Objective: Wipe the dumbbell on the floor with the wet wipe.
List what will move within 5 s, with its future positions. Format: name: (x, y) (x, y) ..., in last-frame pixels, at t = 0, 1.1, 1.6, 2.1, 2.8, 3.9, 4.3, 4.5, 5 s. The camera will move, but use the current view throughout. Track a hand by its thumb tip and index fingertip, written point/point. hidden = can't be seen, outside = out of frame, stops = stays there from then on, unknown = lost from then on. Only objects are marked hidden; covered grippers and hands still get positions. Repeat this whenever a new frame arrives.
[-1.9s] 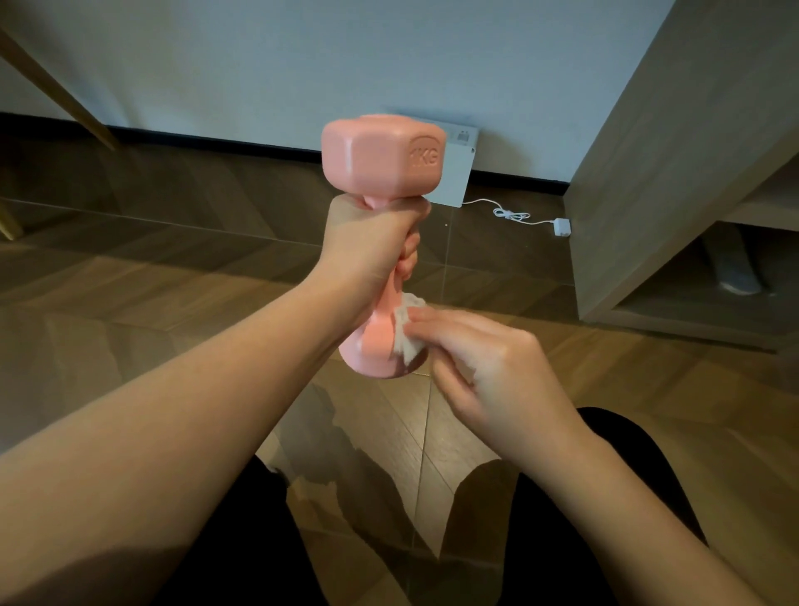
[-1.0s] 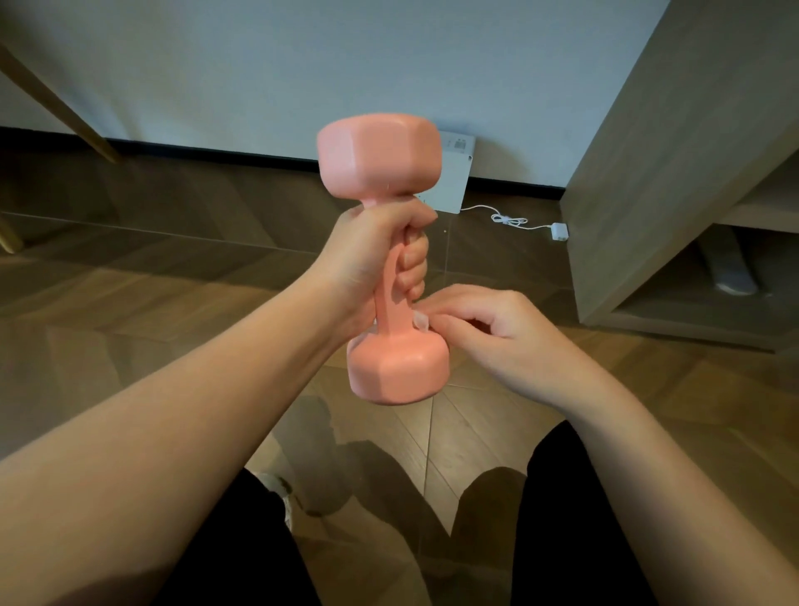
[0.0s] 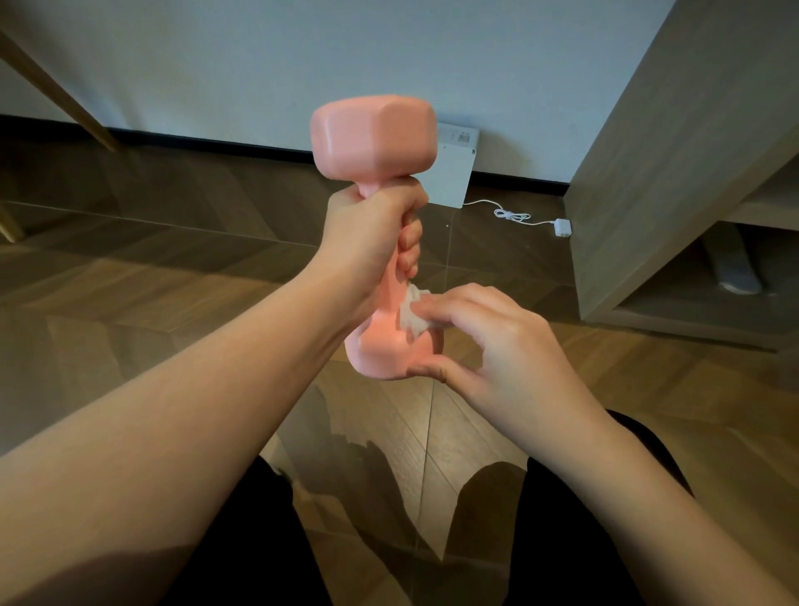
pink dumbbell: (386, 244) (373, 290) (390, 315) (400, 321) (390, 308) (394, 324) (376, 306) (391, 323) (388, 324)
white wet wipe: (413, 312) (475, 293) (481, 276) (485, 319) (476, 328) (461, 336) (465, 323) (486, 335) (475, 349)
left hand: (423, 206)/(401, 220) (429, 230)/(428, 244) (449, 284)/(442, 271) (454, 310)/(458, 300) (440, 299)/(450, 285) (481, 295)/(459, 298) (442, 279)/(432, 277) (476, 299)/(458, 300) (442, 318)/(455, 309)
right hand: (410, 364)/(412, 313) (503, 286)/(499, 274) (516, 284)/(507, 277) (490, 296)/(470, 300) (480, 327)/(462, 327) (487, 319)/(489, 321) (501, 326)/(495, 321) (504, 321)/(498, 321) (483, 353)/(479, 336)

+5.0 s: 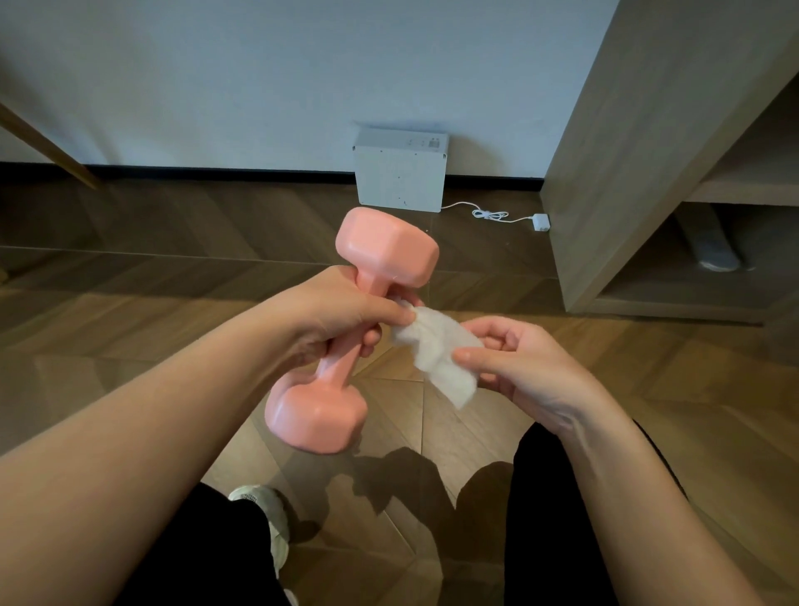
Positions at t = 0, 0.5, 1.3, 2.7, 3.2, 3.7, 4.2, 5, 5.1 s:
pink dumbbell: (352, 332) (367, 312) (381, 316) (542, 273) (534, 273) (527, 275) (556, 298) (553, 320) (557, 318)
white wet wipe: (441, 350) (410, 355) (373, 370) (492, 271) (490, 285) (491, 295) (543, 293) (571, 306) (580, 307)
left hand: (406, 322)/(417, 312) (421, 258)/(399, 267) (437, 267)/(422, 273) (485, 344)/(446, 247) (493, 324)/(471, 308) (470, 308)/(483, 316) (516, 384)/(473, 294) (503, 405)/(495, 301) (500, 397)/(495, 285)
right hand: (447, 353)/(445, 336) (406, 332)/(402, 348) (363, 374)/(353, 364) (478, 251)/(457, 247) (465, 274)/(462, 276) (468, 293)/(431, 270) (523, 267)/(510, 261) (565, 266)/(556, 276) (570, 267)/(562, 277)

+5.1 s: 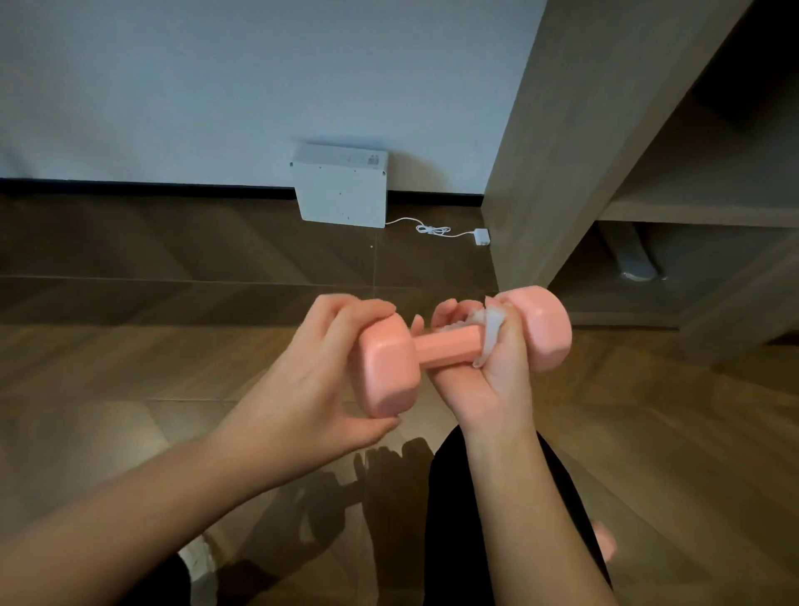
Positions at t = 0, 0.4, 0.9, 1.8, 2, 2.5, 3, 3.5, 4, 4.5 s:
pink dumbbell: (462, 344) (466, 340) (443, 342) (444, 337) (449, 326) (452, 321) (476, 330) (482, 324) (478, 342) (465, 325)
white wet wipe: (488, 330) (485, 320) (466, 327) (443, 325) (429, 319) (419, 327) (438, 327) (453, 328) (434, 338) (436, 338)
left hand: (404, 429)/(396, 313) (398, 370)/(396, 331) (365, 336)/(381, 344) (388, 423)/(373, 316) (391, 411)/(372, 299) (337, 296)/(393, 366) (388, 362)/(384, 319) (390, 357)/(403, 330) (364, 316)/(398, 335) (375, 319)/(414, 376)
right hand: (476, 291)/(472, 300) (491, 288)/(475, 292) (470, 291)/(456, 296) (421, 292)/(420, 278) (387, 302)/(367, 296) (373, 314)/(358, 302) (389, 311)/(386, 297) (401, 313)/(395, 303) (388, 316)/(389, 300) (393, 330)/(388, 305)

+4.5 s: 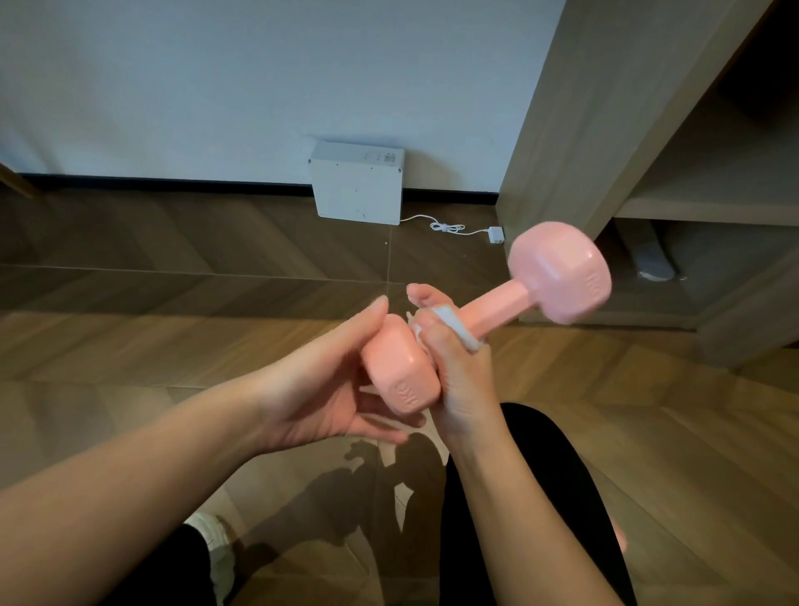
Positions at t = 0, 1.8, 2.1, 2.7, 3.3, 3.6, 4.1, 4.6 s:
pink dumbbell: (482, 314) (491, 332) (492, 324) (534, 319) (548, 318) (543, 317) (557, 324) (538, 330)
white wet wipe: (453, 326) hidden (437, 341) (489, 319) (499, 315) (488, 314) (505, 319) (482, 323)
left hand: (395, 306)/(431, 364) (374, 298)/(408, 422) (384, 306)/(429, 418) (463, 400)/(423, 284) (433, 375)/(447, 281) (421, 314)/(440, 304) (438, 394)/(432, 268) (426, 337)/(423, 278)

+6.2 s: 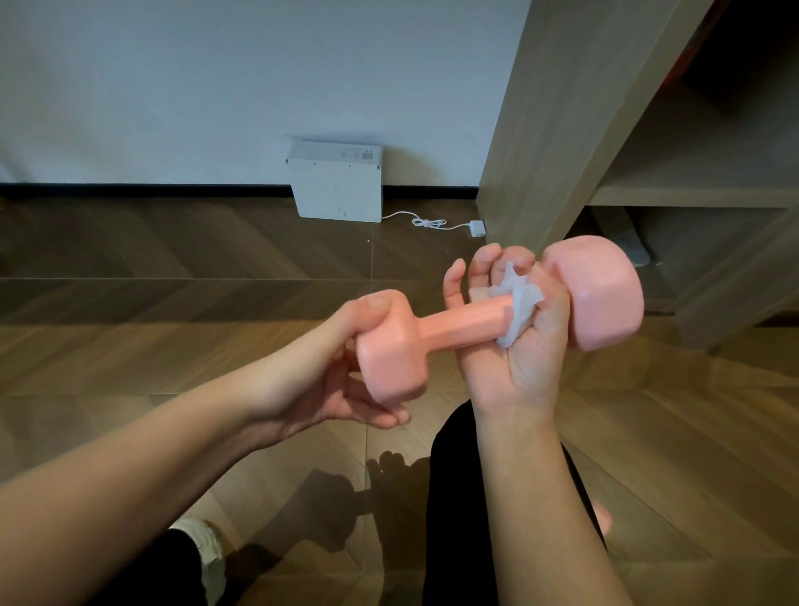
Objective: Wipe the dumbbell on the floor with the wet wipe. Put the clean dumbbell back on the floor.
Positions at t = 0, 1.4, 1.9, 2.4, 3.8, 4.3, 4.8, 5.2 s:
pink dumbbell: (493, 319) (471, 310) (509, 297) (508, 318) (455, 287) (471, 283) (486, 279) (492, 273)
white wet wipe: (516, 304) (480, 301) (471, 305) (509, 308) (525, 330) (526, 350) (536, 347) (539, 350)
left hand: (391, 306)/(410, 344) (360, 291)/(408, 334) (400, 286)/(434, 322) (458, 342)/(438, 325) (460, 300)/(449, 306) unknown
right hand: (532, 265)/(519, 261) (450, 269)/(456, 269) (438, 286)/(432, 276) (503, 279)/(510, 279) (522, 324)/(522, 325) (525, 343)/(525, 346) (535, 345)/(530, 348) (536, 346)/(532, 349)

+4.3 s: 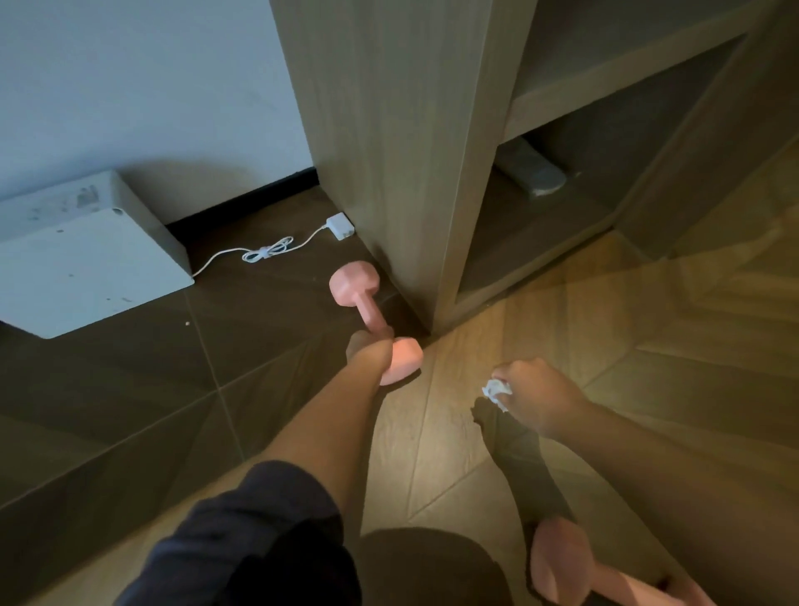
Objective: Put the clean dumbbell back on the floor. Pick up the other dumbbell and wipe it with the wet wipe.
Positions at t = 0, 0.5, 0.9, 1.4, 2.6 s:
pink dumbbell: (368, 335) (386, 313) (391, 303) (385, 294) (385, 297)
white wet wipe: (496, 392) (509, 384) (515, 390) (539, 404) (631, 583)
right hand: (490, 386)/(490, 384) (505, 381)/(501, 389) (508, 385)/(506, 395) (532, 397)/(530, 409) (622, 604)/(612, 572)

